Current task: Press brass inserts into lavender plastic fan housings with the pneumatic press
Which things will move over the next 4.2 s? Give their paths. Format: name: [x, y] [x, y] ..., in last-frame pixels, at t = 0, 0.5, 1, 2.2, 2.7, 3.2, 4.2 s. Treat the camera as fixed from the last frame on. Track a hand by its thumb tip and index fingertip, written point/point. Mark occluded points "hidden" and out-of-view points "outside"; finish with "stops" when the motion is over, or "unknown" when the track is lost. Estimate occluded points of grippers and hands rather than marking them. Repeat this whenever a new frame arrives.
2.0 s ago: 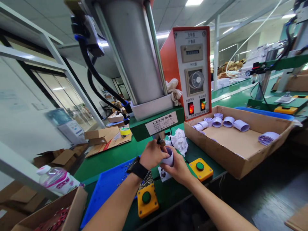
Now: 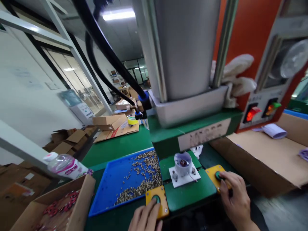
right hand: [222, 183]/[219, 176] [229, 178]/[225, 170] [230, 177]/[226, 167] unknown

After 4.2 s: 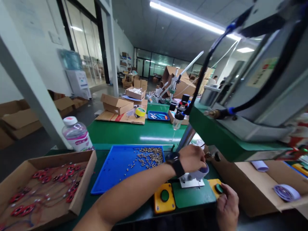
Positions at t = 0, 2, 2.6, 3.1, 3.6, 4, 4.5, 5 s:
lavender plastic fan housing: [199, 171] [199, 171] [199, 171] [202, 161] [231, 219] [226, 206] [225, 205] [225, 203]
left hand: [204, 165]/[203, 165] [158, 186]/[158, 178] [161, 173]/[160, 173] [161, 171]/[161, 174] [164, 170]/[163, 173] stops
right hand: [223, 194]/[222, 185] [227, 182]/[226, 176] [216, 172]/[215, 163] [198, 165]/[210, 148] [221, 218]/[256, 199] [241, 208]/[219, 184] [234, 191]/[211, 184] [235, 191]/[218, 189]

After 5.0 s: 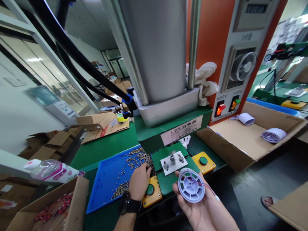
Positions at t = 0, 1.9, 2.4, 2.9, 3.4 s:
lavender plastic fan housing: [274, 135] [261, 134] [203, 140] [183, 145] [173, 151]
right hand: [196, 173]/[182, 176] [253, 102]/[248, 108] [206, 140]/[201, 135] [183, 143]/[182, 139] [169, 157]/[170, 141]

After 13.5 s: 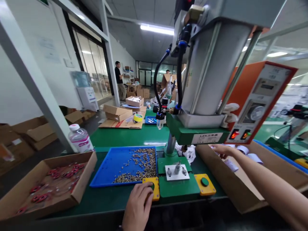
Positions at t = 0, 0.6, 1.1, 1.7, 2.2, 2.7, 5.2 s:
lavender plastic fan housing: hidden hidden [186, 157] [185, 158] [185, 158] [185, 161] [177, 163]
left hand: [152, 193]/[155, 196] [152, 203]/[155, 205] [152, 197]/[155, 200] [151, 198]/[155, 201] [152, 196]/[155, 199] [152, 195]/[155, 198] [156, 172]/[159, 172]

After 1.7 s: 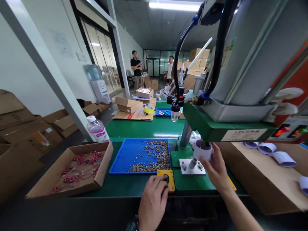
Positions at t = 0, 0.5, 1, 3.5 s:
lavender plastic fan housing: [203, 151] [203, 152] [201, 155] [192, 156]
left hand: [166, 188]/[170, 191] [167, 186]/[169, 189] [167, 186]/[169, 189] [170, 164]/[173, 164]
right hand: [199, 158]/[205, 143] [199, 160]/[207, 145] [198, 161]/[204, 146] [196, 165]/[203, 149]

